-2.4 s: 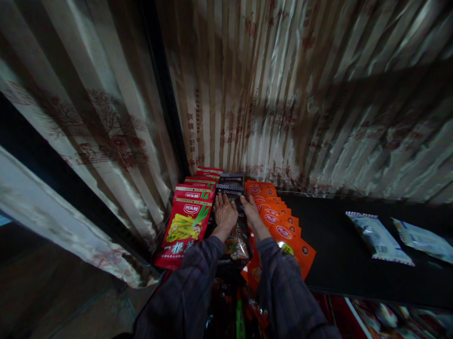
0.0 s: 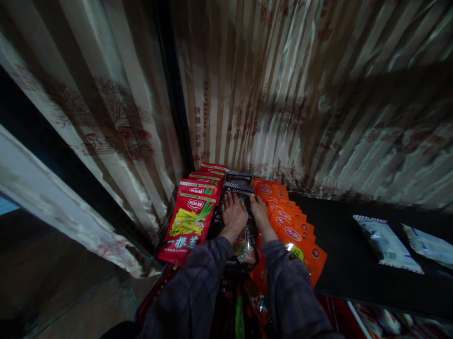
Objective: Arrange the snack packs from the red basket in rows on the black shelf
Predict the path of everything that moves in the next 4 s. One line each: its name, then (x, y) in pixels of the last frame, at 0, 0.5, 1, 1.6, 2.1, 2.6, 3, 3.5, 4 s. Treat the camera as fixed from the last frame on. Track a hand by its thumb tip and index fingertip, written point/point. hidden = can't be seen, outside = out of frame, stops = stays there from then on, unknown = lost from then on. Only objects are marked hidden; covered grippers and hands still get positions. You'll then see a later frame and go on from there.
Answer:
black snack pack with checkered edge: (237, 231) (235, 231) (236, 231) (234, 229) (233, 236) stops
left hand: (240, 204)/(233, 194) (238, 202)/(233, 192) (238, 201)/(233, 193) (241, 206)/(237, 197) (243, 228)/(236, 212) (242, 241)/(236, 223) (235, 241)/(229, 222) (232, 241)/(231, 222) (233, 236)/(231, 219)

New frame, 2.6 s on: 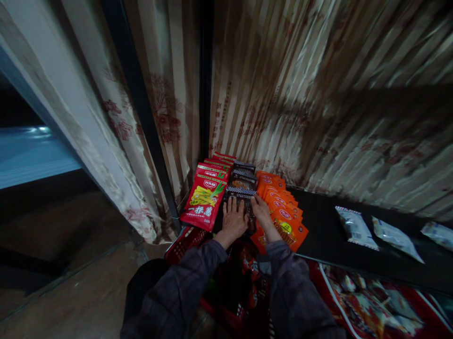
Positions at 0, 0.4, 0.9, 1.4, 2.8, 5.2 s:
left hand: (246, 215)/(242, 201) (240, 214)/(236, 200) (238, 214)/(238, 201) (239, 210)/(238, 198) (245, 199)/(243, 189) (240, 196)/(237, 187)
right hand: (252, 196)/(251, 194) (250, 197)/(251, 193) (248, 201)/(250, 195) (250, 196)/(252, 191) (252, 184)/(253, 185) (257, 177)/(258, 177)

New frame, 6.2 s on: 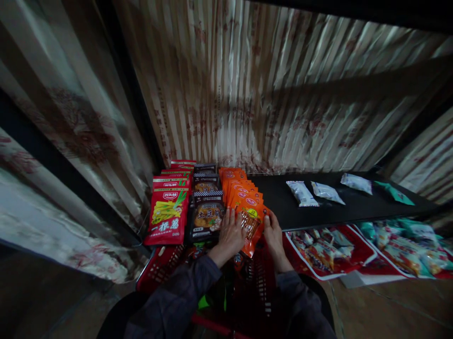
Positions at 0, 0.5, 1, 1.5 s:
left hand: (244, 229)/(239, 213) (242, 227)/(236, 212) (245, 223)/(238, 209) (244, 212)/(235, 202)
right hand: (266, 215)/(267, 209) (262, 210)/(262, 206) (262, 210)/(262, 206) (262, 207)/(263, 202)

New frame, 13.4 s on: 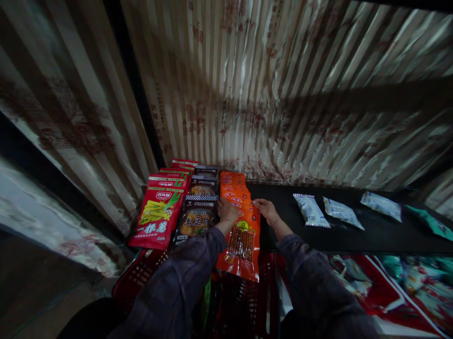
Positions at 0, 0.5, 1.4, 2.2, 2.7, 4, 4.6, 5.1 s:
left hand: (234, 210)/(223, 198) (234, 215)/(225, 202) (232, 217)/(226, 206) (228, 216)/(225, 205) (229, 216)/(223, 206) (230, 227)/(223, 210) (230, 224)/(222, 208) (229, 217)/(222, 202)

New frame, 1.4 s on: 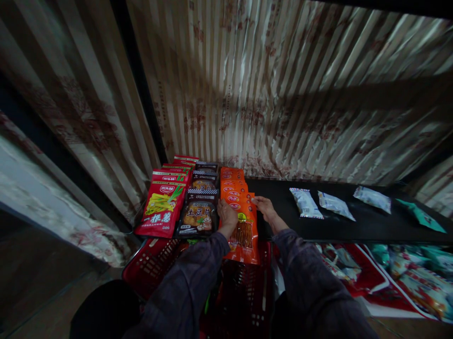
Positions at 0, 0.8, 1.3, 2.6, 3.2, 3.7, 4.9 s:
left hand: (231, 209)/(226, 199) (227, 208)/(224, 199) (228, 208)/(223, 200) (229, 218)/(222, 203) (229, 216)/(221, 201) (228, 210)/(221, 196) (226, 209)/(223, 195)
right hand: (248, 198)/(252, 200) (250, 202)/(253, 204) (248, 199)/(250, 201) (248, 201)/(248, 199) (247, 199)/(247, 197) (249, 194)/(247, 191) (246, 193)/(246, 191)

